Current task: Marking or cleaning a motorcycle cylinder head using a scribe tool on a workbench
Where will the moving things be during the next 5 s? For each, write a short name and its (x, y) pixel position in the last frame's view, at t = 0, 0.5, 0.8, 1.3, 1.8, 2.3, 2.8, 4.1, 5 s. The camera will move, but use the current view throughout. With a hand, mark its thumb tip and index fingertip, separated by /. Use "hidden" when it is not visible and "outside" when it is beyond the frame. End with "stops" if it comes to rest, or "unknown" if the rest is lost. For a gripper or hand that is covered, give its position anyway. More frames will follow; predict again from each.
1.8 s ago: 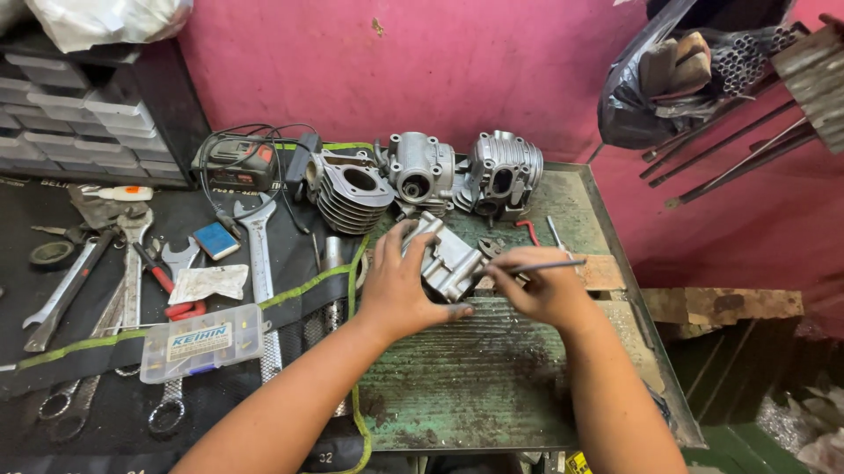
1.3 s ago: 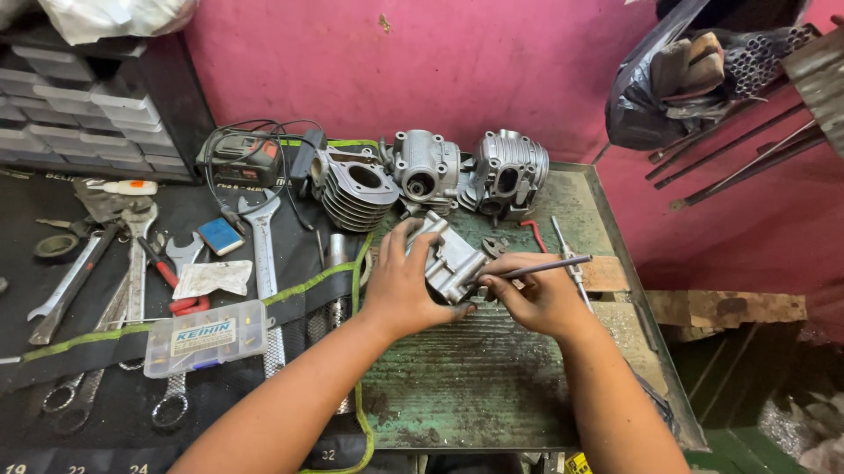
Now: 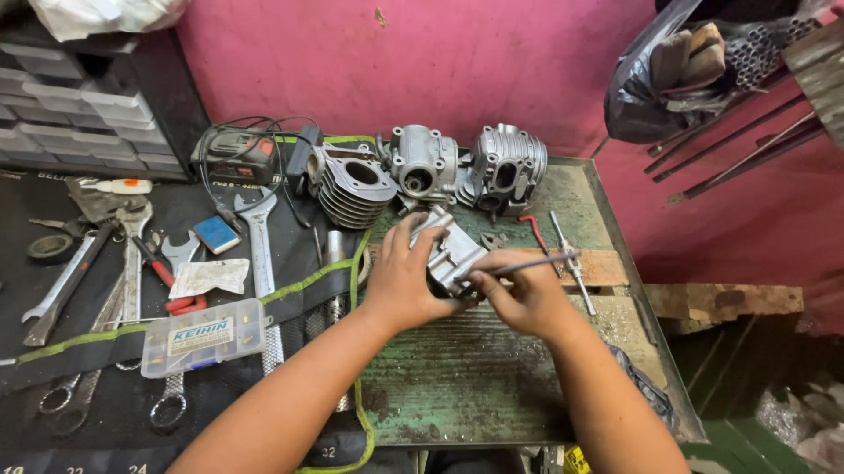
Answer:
silver finned cylinder block: (443, 255) (441, 255) (441, 255) (441, 251) (436, 256) (435, 269) (443, 274) (434, 274) (442, 273)
long metal scribe tool: (522, 266) (514, 276) (539, 264) (533, 262) (556, 262) (552, 233) (553, 216) (542, 272) (524, 308)
left hand: (461, 306)/(444, 231) (464, 310)/(443, 230) (474, 314)/(435, 227) (460, 304)/(421, 221) (453, 296)/(426, 204) (459, 305)/(449, 225) (471, 298)/(462, 241) (443, 295)/(428, 237) (457, 267)/(422, 229)
right hand: (468, 274)/(462, 276) (462, 284)/(457, 283) (480, 264)/(476, 269) (486, 249)/(477, 254) (507, 246)/(496, 249) (511, 239)/(503, 247) (508, 232)/(505, 239) (496, 275)/(493, 268) (479, 303)/(478, 304)

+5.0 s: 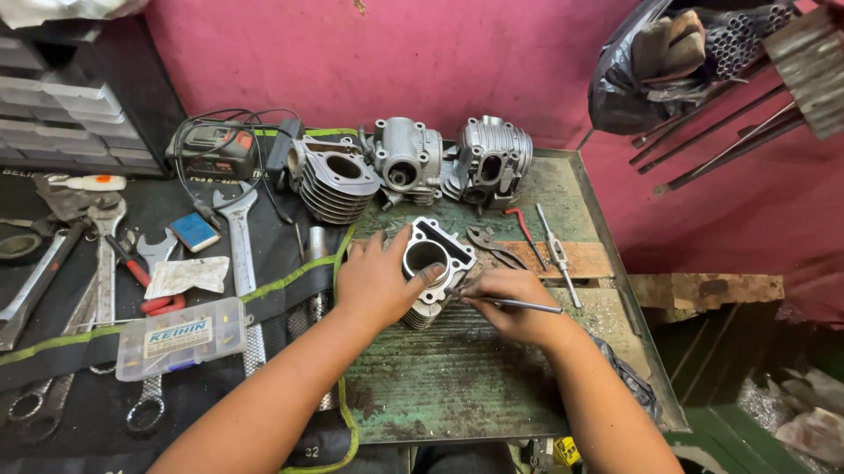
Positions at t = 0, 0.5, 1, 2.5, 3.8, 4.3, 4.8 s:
long metal scribe tool: (509, 303) (509, 305) (511, 300) (513, 285) (515, 266) stops
left hand: (441, 263)/(406, 225) (440, 312)/(441, 244) (441, 323)/(443, 241) (448, 327)/(438, 239) stops
right hand: (464, 299)/(464, 299) (464, 301)/(466, 304) (473, 292)/(472, 293) (471, 285)/(472, 286) (464, 279)/(463, 285) (464, 274)/(464, 279) (475, 267)/(475, 272)

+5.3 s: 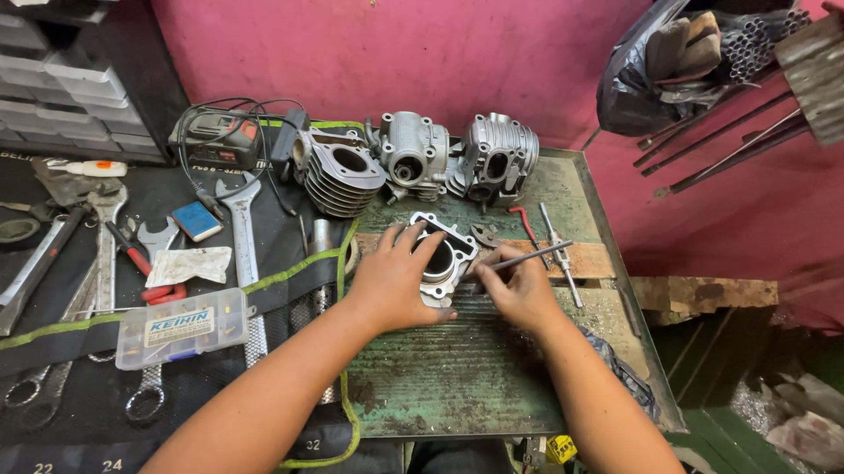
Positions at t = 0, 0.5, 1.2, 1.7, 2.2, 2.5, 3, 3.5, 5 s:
long metal scribe tool: (522, 258) (517, 269) (519, 277) (519, 273) (522, 271) (530, 270) (531, 271) (539, 272) (527, 292)
left hand: (456, 313)/(440, 234) (458, 321)/(440, 234) (453, 320)/(441, 233) (454, 316)/(440, 233) (457, 315)/(441, 233) (455, 316)/(441, 234) (456, 316)/(441, 233) (448, 316)/(429, 266) (447, 308)/(417, 256)
right hand: (472, 267)/(472, 271) (474, 265)/(475, 264) (470, 273)/(469, 273) (479, 261)/(479, 260) (481, 266)/(482, 266) (487, 263)/(488, 265) (484, 258)/(483, 258) (495, 257)/(493, 259) (478, 274)/(478, 275)

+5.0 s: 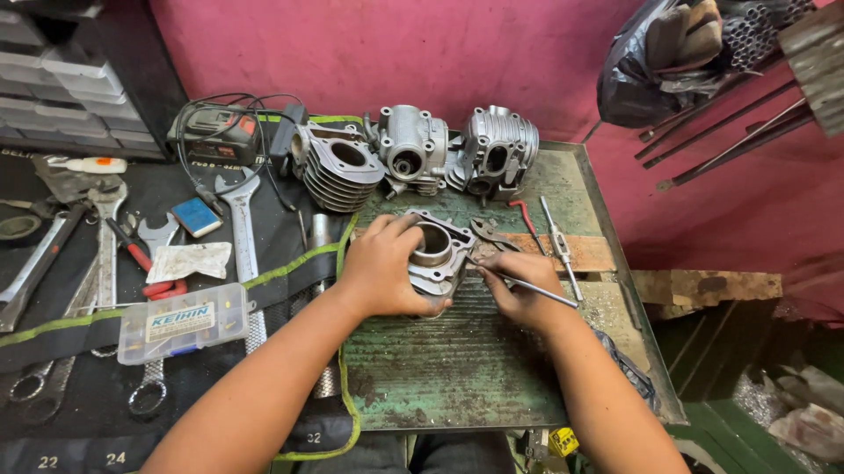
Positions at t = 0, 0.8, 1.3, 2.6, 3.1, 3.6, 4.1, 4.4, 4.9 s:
silver finned cylinder block: (430, 258) (430, 259) (430, 258) (425, 255) (420, 250) (424, 249) (420, 244) stops
long metal scribe tool: (526, 286) (529, 279) (528, 276) (519, 273) (533, 275) (521, 275) (530, 276) (523, 274) (530, 267)
left hand: (446, 302)/(416, 250) (445, 303)/(415, 252) (443, 300)/(414, 249) (440, 299)/(408, 247) (436, 286)/(403, 238) (437, 285)/(410, 239) (435, 267)/(399, 237) stops
right hand: (477, 268)/(478, 269) (481, 262)/(482, 263) (481, 263)/(481, 261) (475, 262)/(476, 265) (483, 265)/(482, 268) (471, 271)/(469, 274) (488, 256)/(485, 268) stops

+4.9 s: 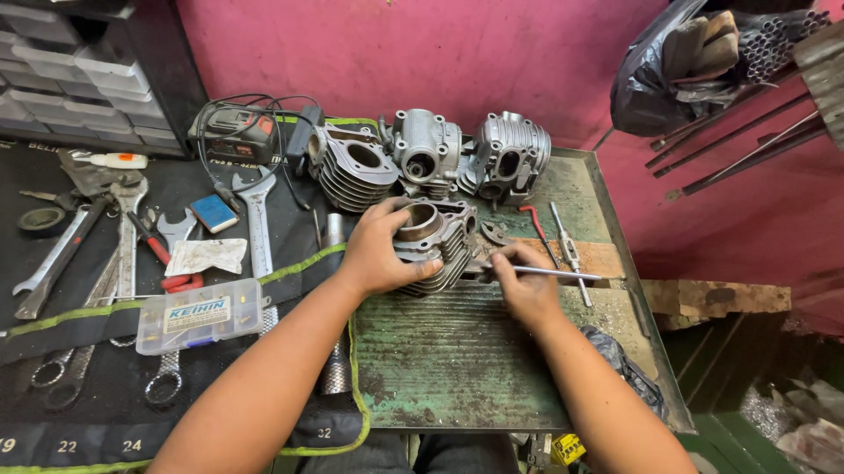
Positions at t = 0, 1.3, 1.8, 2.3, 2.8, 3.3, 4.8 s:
silver finned cylinder block: (430, 245) (431, 246) (430, 243) (429, 244) (442, 259) (441, 261) (433, 234)
long metal scribe tool: (539, 271) (536, 269) (535, 266) (525, 290) (555, 283) (549, 281) (498, 288)
left hand: (440, 268)/(409, 235) (438, 270)/(413, 229) (438, 266)/(415, 224) (438, 263)/(419, 216) (413, 206)/(430, 232) (416, 207)/(432, 234) (442, 228)/(417, 213)
right hand: (495, 256)/(490, 262) (493, 254)/(488, 256) (494, 252)/(492, 257) (480, 266)/(476, 272) (527, 247)/(518, 239) (517, 252)/(517, 252) (468, 259)/(462, 237)

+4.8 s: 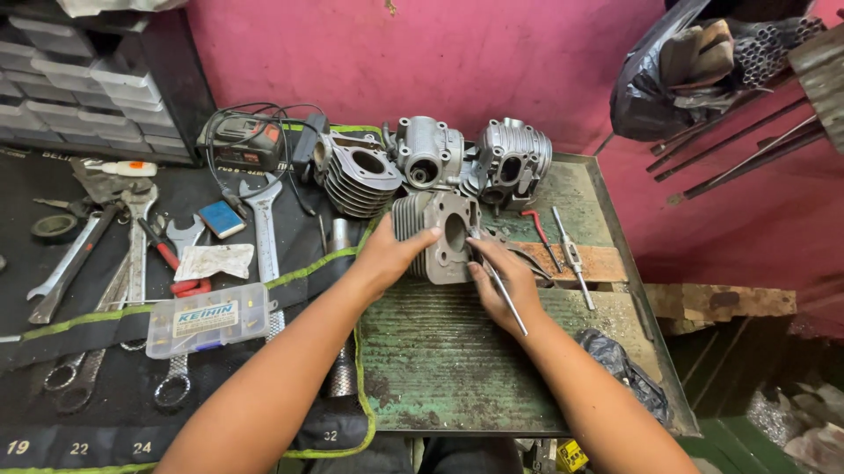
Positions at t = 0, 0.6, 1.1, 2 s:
silver finned cylinder block: (437, 237) (453, 247) (474, 257) (481, 254)
long metal scribe tool: (501, 290) (526, 268) (550, 252) (557, 242)
left hand: (445, 231)/(421, 216) (454, 235)/(402, 242) (446, 252)/(431, 275) (466, 253)/(430, 220)
right hand: (471, 261)/(466, 240) (499, 246)/(501, 226) (520, 230)/(525, 213) (535, 210)/(524, 207)

